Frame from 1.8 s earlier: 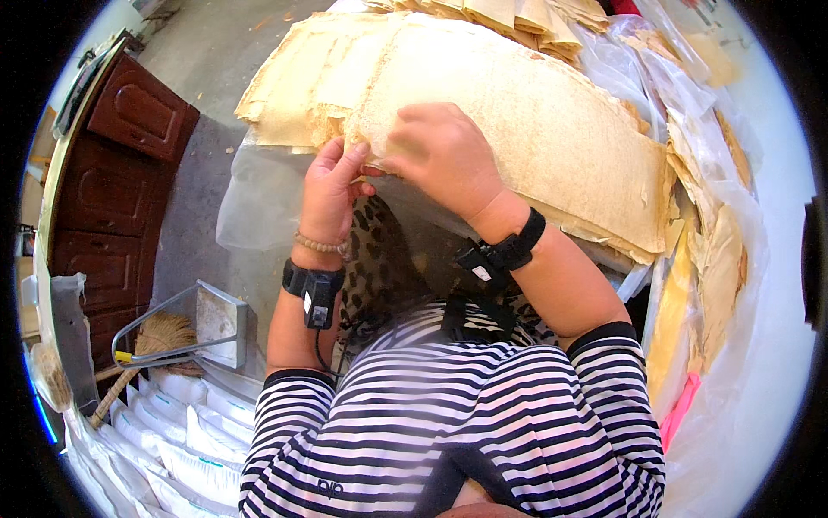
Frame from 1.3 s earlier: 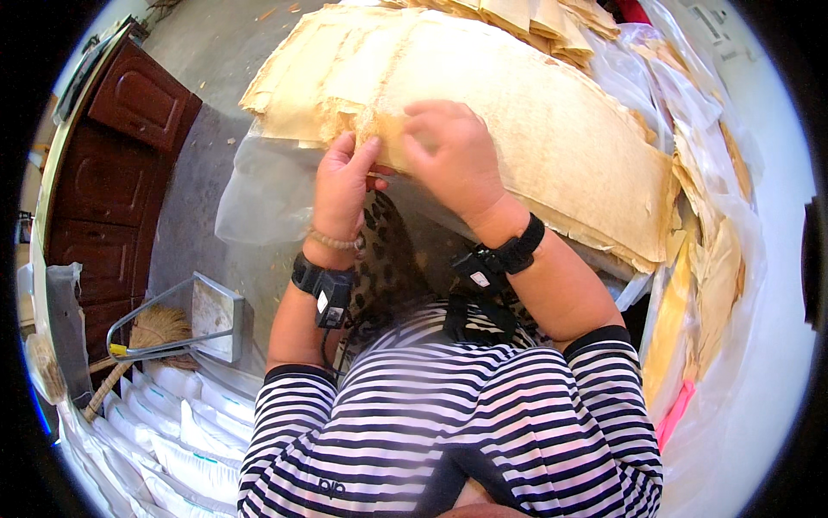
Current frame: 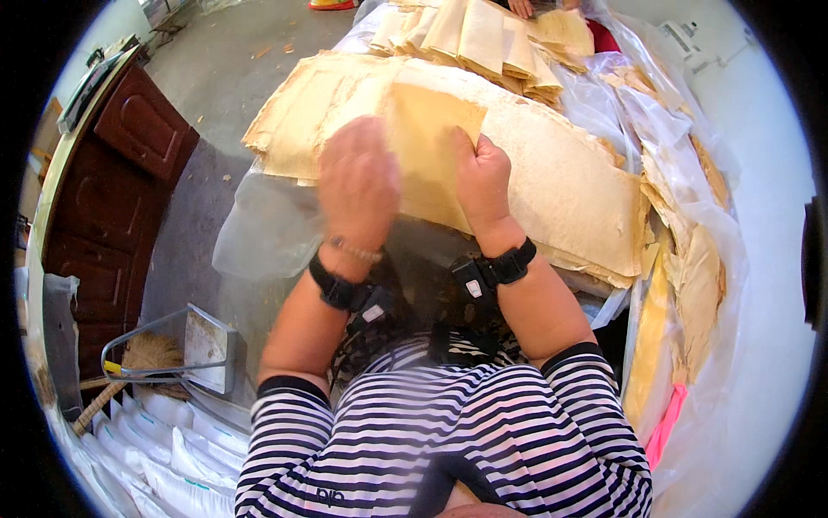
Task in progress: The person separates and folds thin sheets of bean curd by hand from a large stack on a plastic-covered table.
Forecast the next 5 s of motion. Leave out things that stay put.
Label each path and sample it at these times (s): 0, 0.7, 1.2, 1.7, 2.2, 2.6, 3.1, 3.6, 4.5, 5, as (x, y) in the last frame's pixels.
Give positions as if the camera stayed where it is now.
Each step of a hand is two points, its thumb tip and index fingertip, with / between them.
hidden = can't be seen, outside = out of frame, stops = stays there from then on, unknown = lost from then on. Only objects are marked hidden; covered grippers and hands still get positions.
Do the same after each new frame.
thin yellow bean curd sheet: (479, 149) (523, 125) (568, 160) (583, 175) (553, 178) (580, 188) (603, 179) (539, 178) (577, 191) (572, 188)
left hand: (378, 146)/(360, 122) (430, 124)/(444, 101) (452, 137)/(456, 117) unknown
right hand: (455, 132)/(452, 145) (570, 115)/(550, 132) (660, 144)/(636, 152) (694, 188)/(675, 168) (628, 186)/(607, 179) (668, 204)/(658, 194) (646, 193)/(637, 148) (597, 260)/(584, 246) (604, 264)/(589, 265) (606, 256)/(596, 250)

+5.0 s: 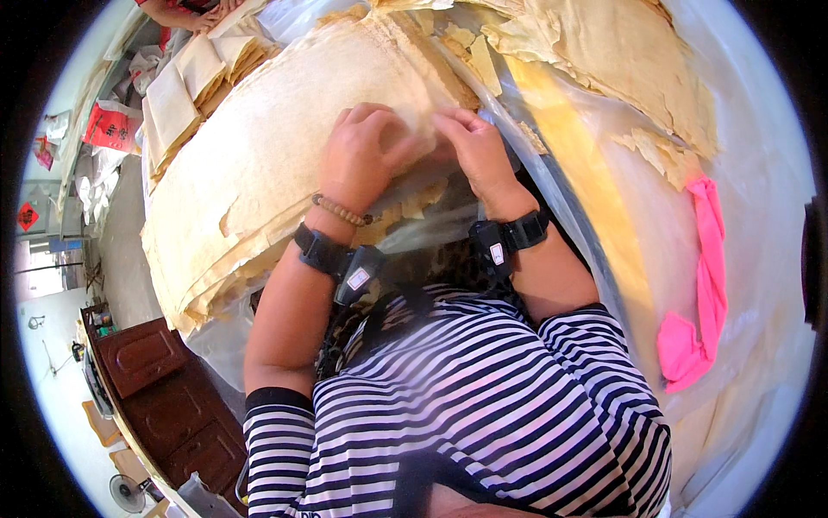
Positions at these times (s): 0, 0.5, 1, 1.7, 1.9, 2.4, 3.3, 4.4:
thin yellow bean curd sheet: (285, 140) (291, 134) (296, 133) (290, 129) (280, 132) (268, 134) (258, 141) (241, 142)
left hand: (409, 137)/(398, 125) (404, 121)/(396, 118) (399, 113)/(392, 114) (401, 129)/(391, 116) (390, 117)/(382, 114) (370, 99)/(363, 97) (338, 89)/(337, 80) (291, 119)/(294, 95)
right hand: (436, 115)/(428, 116) (434, 120)/(430, 121) (420, 113)/(422, 122) (417, 116)/(427, 119) (410, 120)/(430, 114) (398, 118)/(398, 93) (340, 103)/(353, 88) (351, 82)/(365, 68)

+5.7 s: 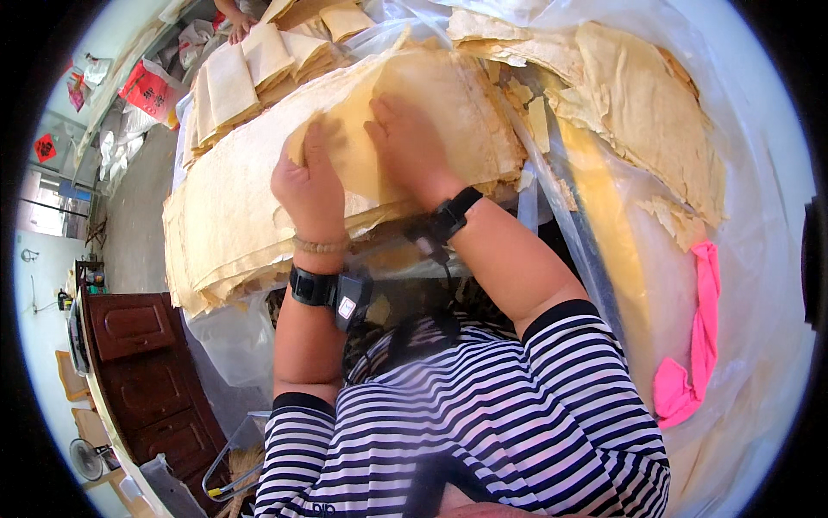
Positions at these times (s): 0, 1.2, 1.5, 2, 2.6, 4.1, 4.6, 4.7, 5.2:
thin yellow bean curd sheet: (330, 136) (244, 166) (194, 186) (181, 187) (197, 220) (261, 171) (251, 191) (248, 193) (263, 179)
left hand: (316, 123)/(320, 118) (140, 190)/(151, 180) (119, 156)/(105, 158) (84, 191)/(93, 176) (209, 156)/(139, 105) (190, 236)/(199, 223) (206, 227)/(200, 212) (210, 231)/(207, 218) (205, 250)/(204, 248)
right hand: (372, 125)/(376, 102) (365, 130)/(376, 100) (362, 131)/(370, 101) (314, 220)/(294, 195) (302, 246)/(294, 200) (230, 232)/(213, 198) (237, 212)/(230, 168) (277, 167)/(275, 125) (312, 125)/(329, 89)

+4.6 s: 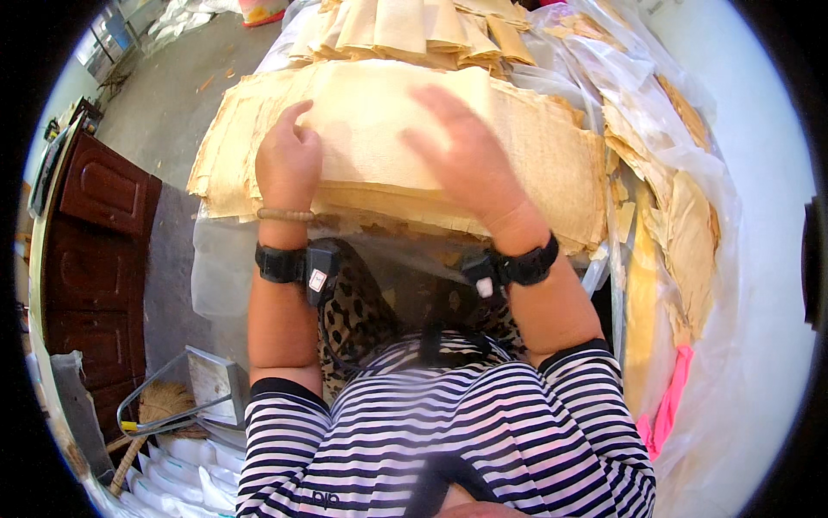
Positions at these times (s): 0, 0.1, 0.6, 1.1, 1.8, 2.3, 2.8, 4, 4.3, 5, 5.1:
thin yellow bean curd sheet: (388, 127) (395, 127) (410, 125) (421, 120) (468, 155) (467, 142) (471, 131) (458, 168) (473, 168) (508, 168) (504, 182)
left hand: (315, 128)/(311, 108) (314, 135)/(315, 119) (294, 150)/(291, 147) (325, 175)/(322, 193) (373, 191)/(409, 164) (412, 136)/(392, 142) (454, 175)/(469, 142) (467, 185)/(480, 161) (456, 152)/(461, 127) (478, 168)/(492, 161) (475, 177)/(493, 171)
right hand: (405, 138)/(419, 94) (450, 127)/(469, 92) (484, 113)/(502, 94) (378, 210)/(379, 165) (531, 212)/(520, 197) (521, 172)/(533, 153) (500, 189)/(501, 156) (524, 159)/(534, 160) (525, 163)/(533, 139) (560, 196)/(564, 185) (556, 201)/(560, 195)

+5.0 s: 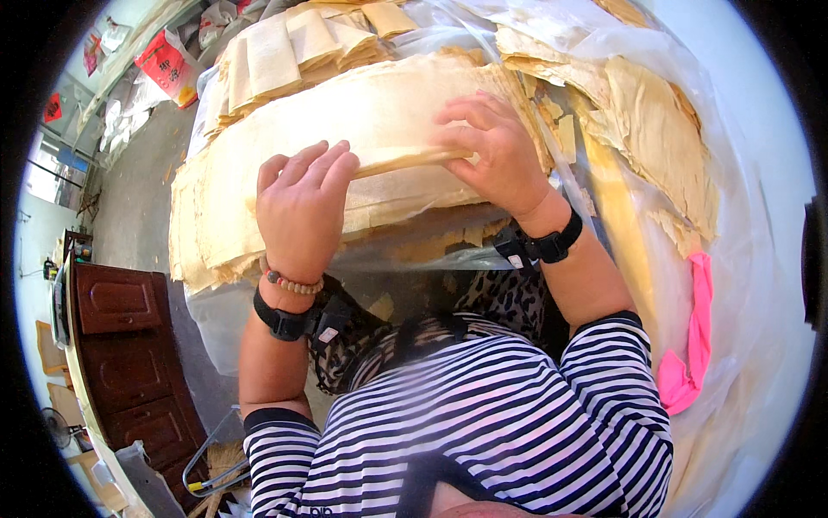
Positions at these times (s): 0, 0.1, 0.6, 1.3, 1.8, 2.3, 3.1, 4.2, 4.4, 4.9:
thin yellow bean curd sheet: (388, 149) (393, 163) (402, 209) (305, 22) (257, 56) stops
left hand: (340, 170)/(350, 157) (342, 179)/(357, 165) (349, 240)/(357, 215) (243, 64)/(248, 56) (270, 113)/(276, 111) (381, 312)/(383, 303) (395, 304)/(399, 295) (394, 307)/(389, 309) (395, 310)/(390, 306) (397, 307)/(395, 298)
right hand: (450, 150)/(444, 139) (450, 157)/(446, 150) (463, 181)/(462, 174) (547, 179)/(529, 164) (470, 271)/(454, 271) (432, 286)/(427, 287) (435, 278)/(431, 279) stops

